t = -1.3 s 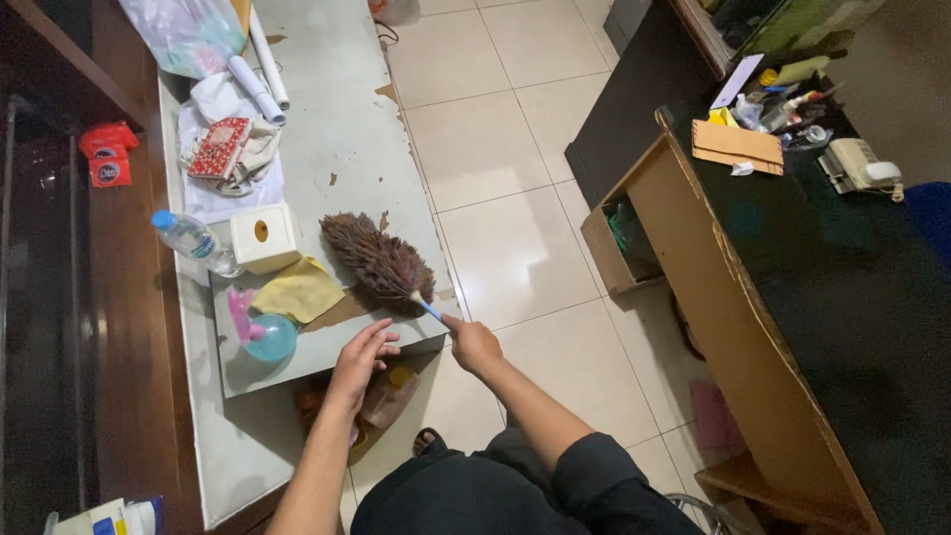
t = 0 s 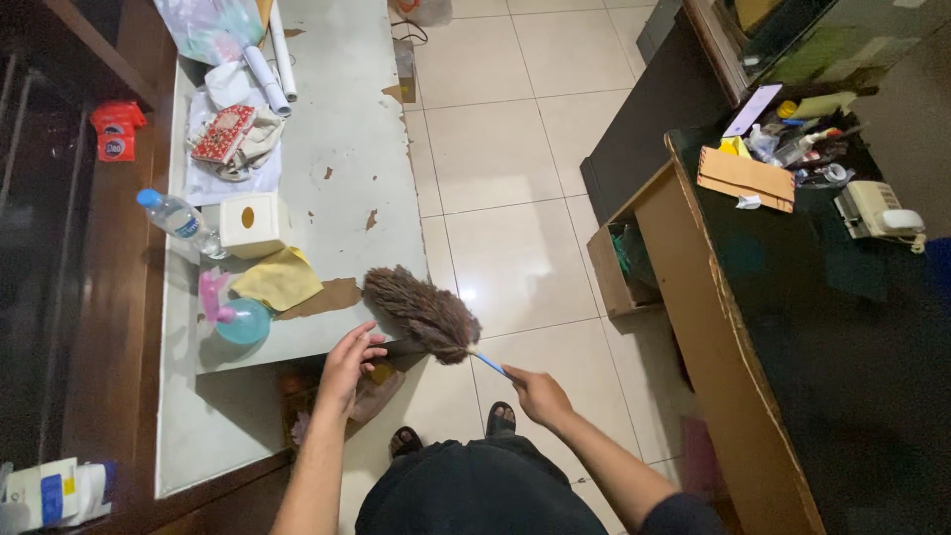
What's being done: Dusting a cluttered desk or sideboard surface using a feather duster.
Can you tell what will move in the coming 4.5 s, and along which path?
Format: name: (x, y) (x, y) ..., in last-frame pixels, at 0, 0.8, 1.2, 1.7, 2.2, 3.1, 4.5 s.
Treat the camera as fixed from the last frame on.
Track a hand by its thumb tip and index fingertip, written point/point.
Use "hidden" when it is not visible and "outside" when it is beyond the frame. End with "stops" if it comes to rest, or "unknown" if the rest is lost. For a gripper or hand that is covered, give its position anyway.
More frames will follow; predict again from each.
brown feather duster with blue handle: (431, 320) (438, 298) (412, 279) (399, 281) (412, 320) (409, 335) (421, 316)
left hand: (366, 337)/(375, 324) (420, 346)/(423, 334) (401, 364)/(404, 351) (345, 387)/(351, 370) (314, 387)/(324, 369) (301, 390)/(312, 373) (388, 404)/(388, 387)
right hand: (516, 384)/(504, 369) (532, 356)/(506, 338) (506, 339)/(478, 317) (484, 341)/(459, 320) (488, 399)/(474, 377) (484, 414)/(468, 392) (526, 365)/(497, 348)

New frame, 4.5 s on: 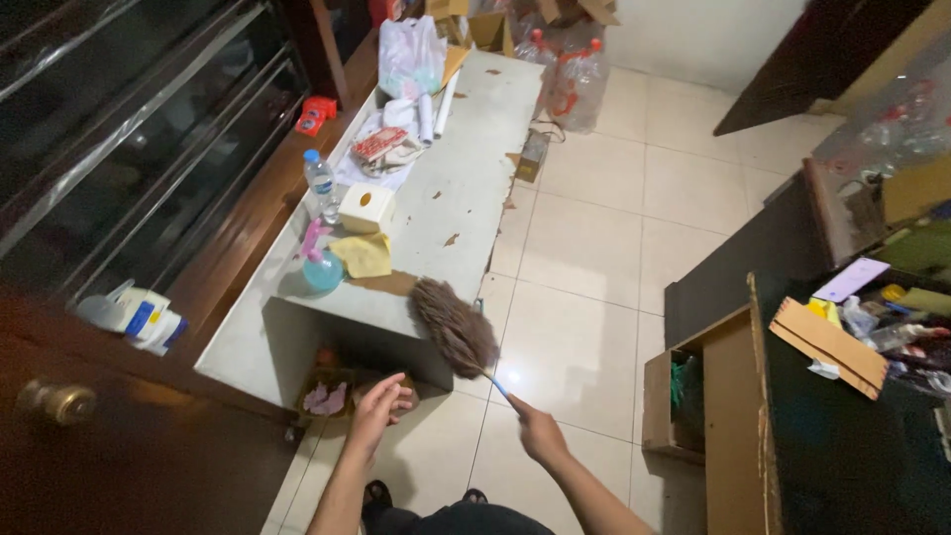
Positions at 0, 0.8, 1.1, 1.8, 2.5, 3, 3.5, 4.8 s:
brown feather duster with blue handle: (458, 333) (450, 350) (445, 327) (412, 322) (390, 315) (446, 308) (395, 321) (444, 309)
left hand: (397, 384)/(403, 374) (382, 387)/(393, 378) (394, 375)/(407, 367) (358, 370)/(374, 362) (348, 361)/(363, 354) (349, 364)/(365, 356) (349, 365)/(365, 358) (341, 368)/(357, 360)
right hand: (528, 421)/(509, 393) (512, 442)/(496, 411) (477, 424)/(468, 392) (443, 421)/(437, 389) (436, 410)/(431, 384) (450, 405)/(451, 375) (443, 415)/(435, 385) (455, 405)/(456, 377)

